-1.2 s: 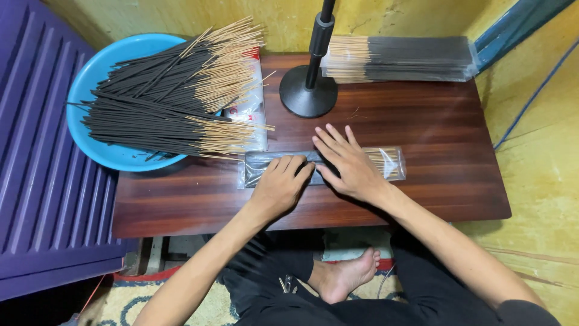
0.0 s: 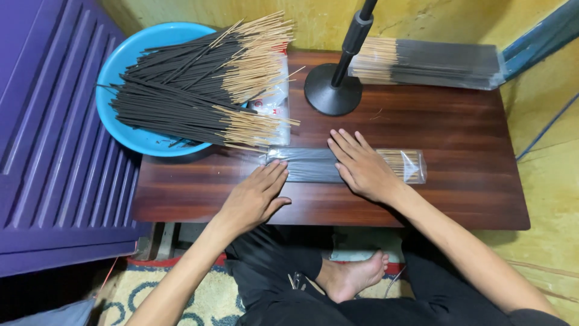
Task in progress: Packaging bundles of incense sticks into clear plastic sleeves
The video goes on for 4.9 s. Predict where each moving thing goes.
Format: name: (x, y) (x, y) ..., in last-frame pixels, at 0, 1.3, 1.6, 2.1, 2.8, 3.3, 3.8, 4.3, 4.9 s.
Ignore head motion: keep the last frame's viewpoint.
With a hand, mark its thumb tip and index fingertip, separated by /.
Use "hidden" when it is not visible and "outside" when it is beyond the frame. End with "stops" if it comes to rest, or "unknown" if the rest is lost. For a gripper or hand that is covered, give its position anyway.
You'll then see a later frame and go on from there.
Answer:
single black incense stick: hidden hidden hidden hidden (226, 103) (259, 112) (342, 148) (363, 164) (394, 162)
left hand: (291, 200)/(290, 169) (322, 167)/(314, 133) (312, 167)/(314, 149) (207, 97)/(212, 76) (208, 101)/(223, 87) (239, 109)/(241, 101) (345, 148)/(341, 130) (375, 172)/(380, 154) (385, 161)/(395, 155)
right hand: (338, 165)/(326, 139) (332, 157)/(321, 134) (321, 132)/(311, 123) (266, 106)/(259, 106) (256, 107)/(251, 102) (296, 122)/(292, 117) (357, 157)/(355, 152) (407, 185)/(403, 179) (400, 170)/(403, 161)

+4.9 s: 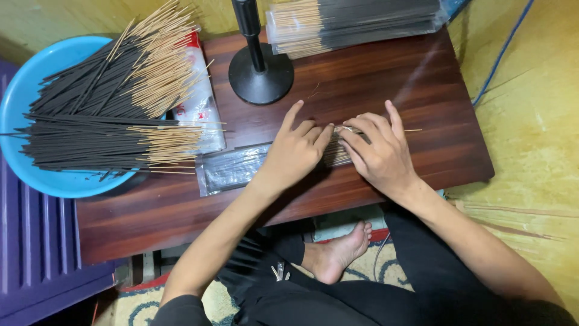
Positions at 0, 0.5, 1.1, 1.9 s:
single black incense stick: (333, 132) (335, 131) (330, 135) (318, 138)
left hand: (323, 134)/(332, 125) (310, 133)/(317, 126) (318, 137)/(319, 130) (315, 137)/(318, 132)
right hand: (342, 140)/(341, 130) (350, 130)/(347, 126) (345, 134)/(344, 130) (338, 135)/(333, 134)

